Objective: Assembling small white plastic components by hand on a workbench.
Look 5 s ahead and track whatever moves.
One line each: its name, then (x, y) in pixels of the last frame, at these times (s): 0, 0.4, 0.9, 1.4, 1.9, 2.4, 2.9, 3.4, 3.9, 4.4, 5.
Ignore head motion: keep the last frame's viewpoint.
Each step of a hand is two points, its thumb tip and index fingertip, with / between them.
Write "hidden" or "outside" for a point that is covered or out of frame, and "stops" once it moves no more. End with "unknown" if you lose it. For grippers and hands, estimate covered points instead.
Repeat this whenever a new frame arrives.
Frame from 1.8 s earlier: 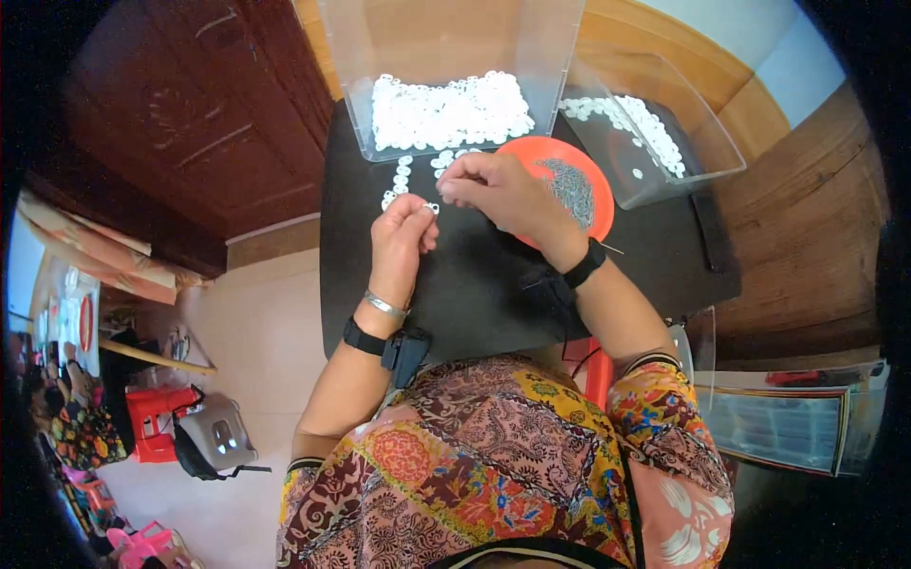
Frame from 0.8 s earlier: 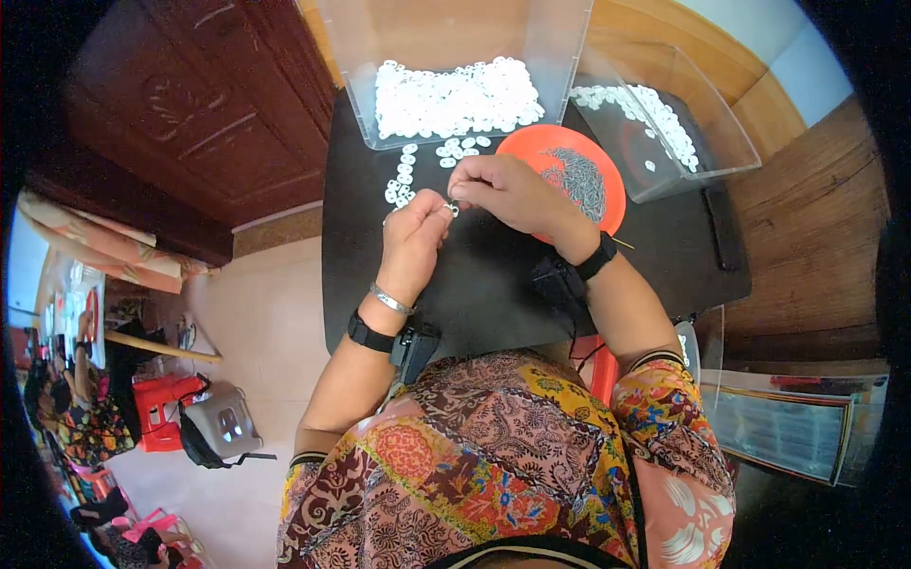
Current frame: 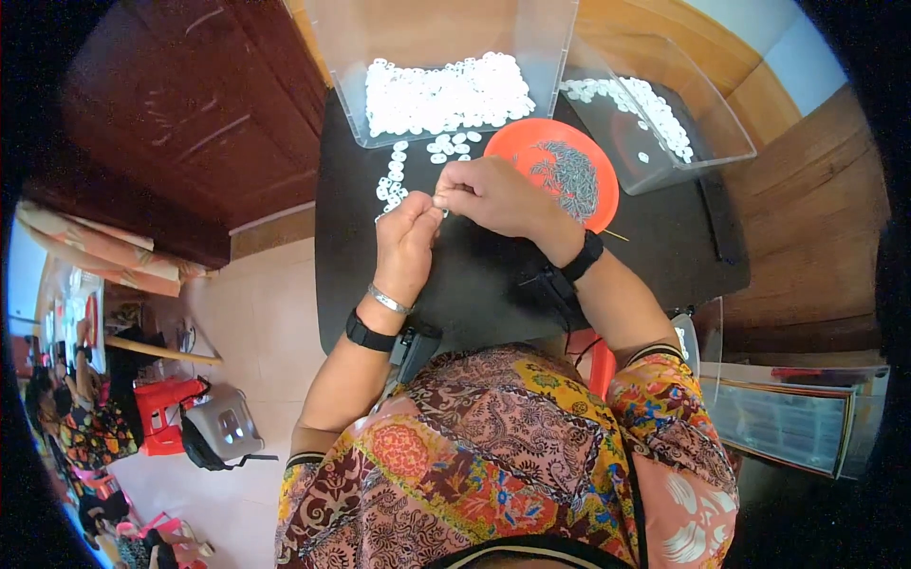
white oval plastic piece: (441, 211) (375, 181) (355, 177) (358, 177) (352, 177) (355, 178) (366, 177) (419, 196) (420, 195) (417, 195) (429, 207)
small metal pin: (394, 182) (371, 174) (347, 173) (351, 173) (344, 173) (348, 173) (359, 171) (416, 188) (417, 191) (413, 189) (429, 200)
white oval plastic piece: hidden hidden hidden hidden hidden (434, 181) (419, 168) (439, 173) (431, 191) stops
left hand: (434, 212)/(435, 225) (369, 181)/(377, 189) (348, 181)/(353, 180) (353, 181)/(359, 181) (342, 182)/(352, 181) (348, 181)/(357, 182) (356, 181)/(365, 184) (411, 196)/(416, 207) (411, 199)/(420, 208) (404, 194)/(413, 205) (423, 207)/(427, 216)
right hand: (441, 203)/(449, 200) (459, 157)/(454, 156) (396, 173)/(385, 171) (436, 155)/(428, 152) (411, 159)/(404, 158) (438, 161)/(430, 154) (424, 177)/(421, 169) (450, 172)/(439, 167) (437, 191)/(424, 181) (438, 188)/(430, 189) (443, 181)/(434, 180)

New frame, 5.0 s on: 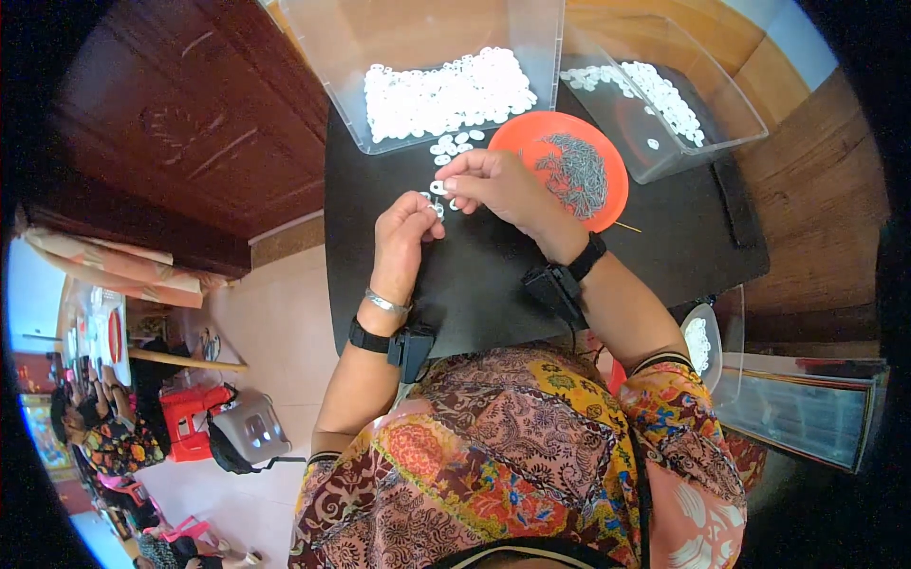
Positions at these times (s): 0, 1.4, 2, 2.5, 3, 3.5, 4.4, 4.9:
white oval plastic piece: (436, 209) (434, 207) (436, 206) (432, 210) (431, 212) (433, 214) (458, 161) hidden
white oval plastic piece: (438, 188) (433, 197) (435, 196) (433, 198) (432, 204) (432, 207) (460, 152) hidden
left hand: (429, 209)/(434, 218) (429, 209)/(435, 221) (428, 204)/(437, 215) (422, 201)/(432, 214) (414, 199)/(432, 211) (416, 203)/(435, 211) (397, 193)/(415, 203) (355, 190)/(371, 193)
right hand: (447, 183)/(438, 182) (439, 220)/(430, 195) (444, 215)/(434, 196) (438, 222)/(429, 200) (433, 222)/(421, 197) (431, 223)/(423, 198) (474, 162)/(468, 144) (509, 133)/(506, 125)

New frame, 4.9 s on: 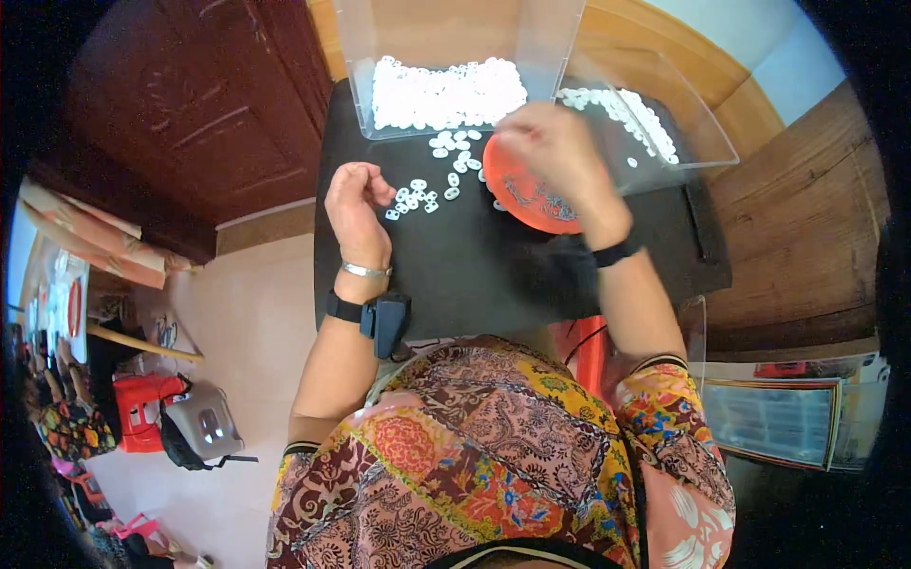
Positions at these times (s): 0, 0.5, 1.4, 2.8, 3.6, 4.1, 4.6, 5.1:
left hand: (358, 168)/(374, 173) (367, 165)/(382, 172) (394, 170)/(409, 180) (419, 182)/(421, 185) (424, 190)/(428, 207) (425, 189)/(430, 200) (418, 181)/(424, 187) (417, 179)/(423, 190)
right hand: (513, 134)/(511, 126) (439, 192)/(435, 188) (441, 183)/(447, 183) (435, 192)/(436, 190) (440, 199)/(442, 191) (441, 200)/(443, 189) (544, 154)/(547, 153) (536, 156)/(538, 155)

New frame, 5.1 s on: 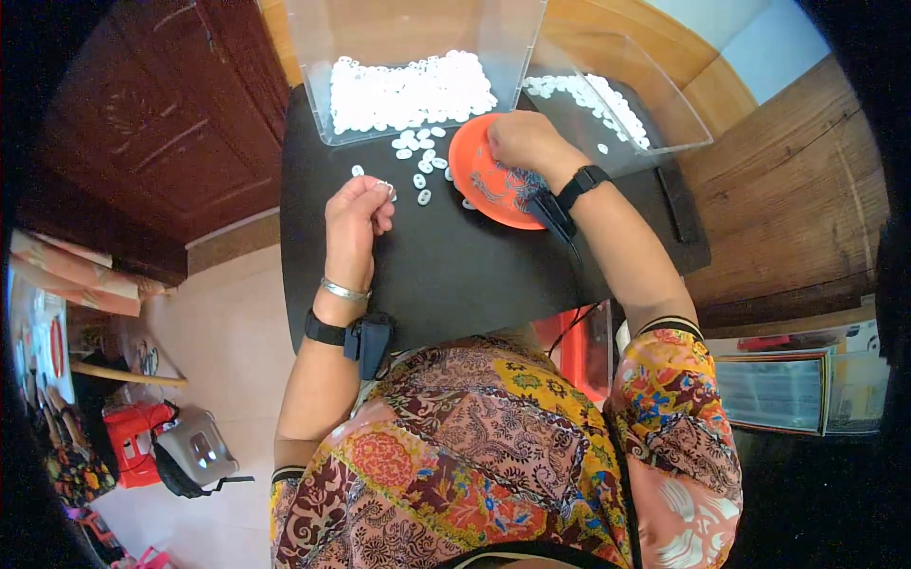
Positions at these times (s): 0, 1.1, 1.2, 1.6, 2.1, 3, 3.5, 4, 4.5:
white oval plastic piece: (389, 191) (393, 189) (393, 188) (392, 189) (394, 188) (396, 194) (389, 192) (339, 176) (327, 174)
small metal pin: hidden (397, 179) (397, 180) (397, 183) (397, 182) hidden hidden (336, 168) (324, 165)
left hand: (380, 184)/(387, 195) (391, 190)/(397, 198) (392, 190)/(398, 199) (392, 191)/(397, 201) (392, 191)/(397, 202) (395, 198)/(401, 207) (379, 190)/(387, 197) (330, 177)/(342, 180) (317, 175)/(327, 178)
right hand: (502, 148)/(504, 147) (405, 170)/(403, 178) (401, 172)/(402, 180) (402, 177)/(403, 184) (399, 178)/(401, 187) (405, 187)/(411, 188) (400, 181)/(399, 180) (401, 188)/(395, 184) (359, 178)/(368, 168)

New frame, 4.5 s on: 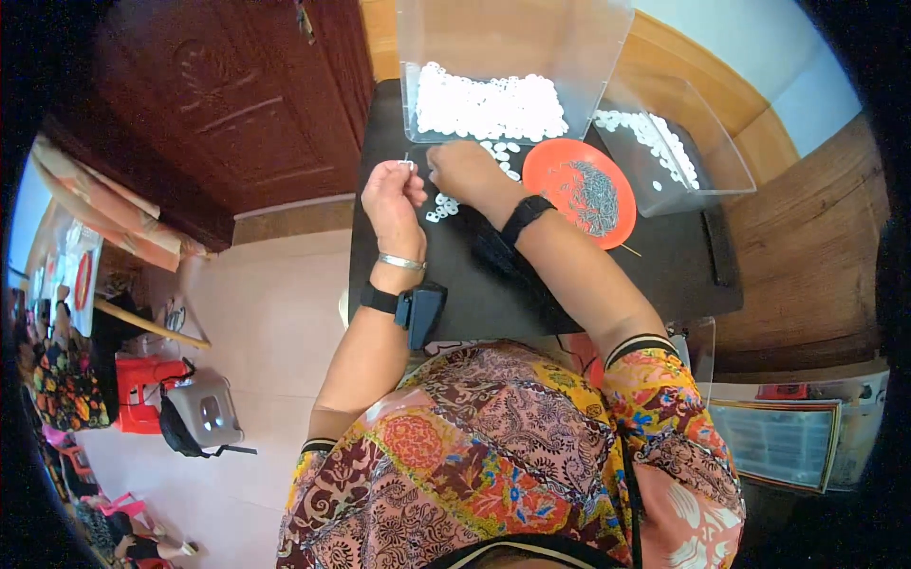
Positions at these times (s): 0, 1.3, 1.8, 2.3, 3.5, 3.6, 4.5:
white oval plastic piece: (408, 165) (437, 176) (441, 178) (446, 179) (456, 189) stops
small metal pin: (407, 156) (440, 170) (444, 170) (448, 173) (458, 182) stops
left hand: (399, 164)/(408, 169) (430, 173)/(438, 182) (432, 176)/(441, 182) (439, 178)/(448, 184) (451, 187)/(458, 194) stops
right hand: (432, 177)/(441, 169) (462, 188)/(451, 184) (474, 171)/(468, 168) (475, 172)/(465, 166) (474, 172)/(467, 167) (473, 172)/(467, 169) (462, 196)/(460, 176)

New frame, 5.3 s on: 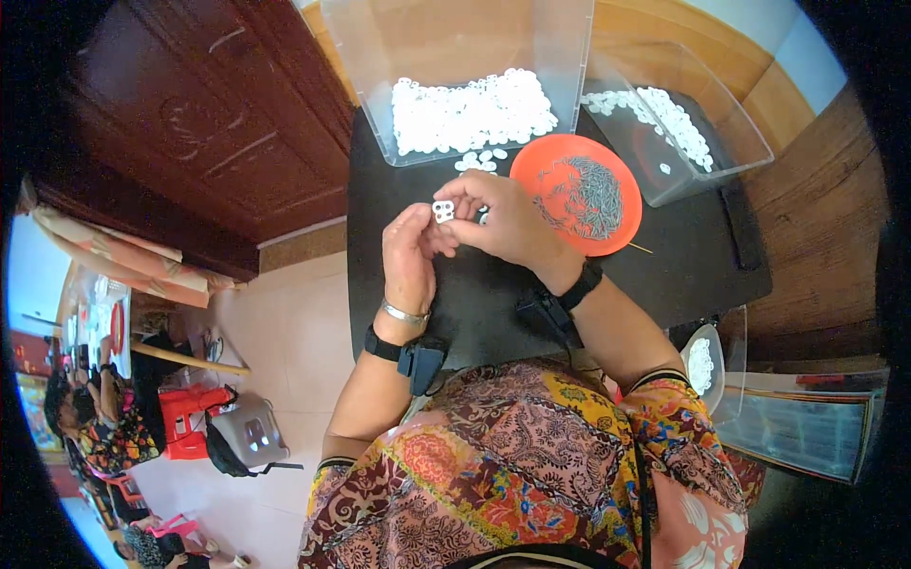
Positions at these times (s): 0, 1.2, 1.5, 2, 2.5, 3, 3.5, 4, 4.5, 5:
left hand: (422, 207)/(444, 218) (428, 205)/(443, 215) (428, 207)/(444, 216) (418, 205)/(435, 212) (389, 193)/(403, 195) (391, 194)/(403, 198) (393, 195)/(407, 199) (396, 195)/(409, 200) (448, 209)/(454, 218) (443, 210)/(451, 221)
right hand: (452, 223)/(444, 203) (446, 227)/(438, 206) (446, 225)/(440, 208) (449, 211)/(447, 198) (570, 118)/(569, 106) (457, 210)/(456, 204) (464, 209)/(464, 205) (462, 209)/(466, 203) (459, 211)/(462, 208) (463, 219)/(456, 210)

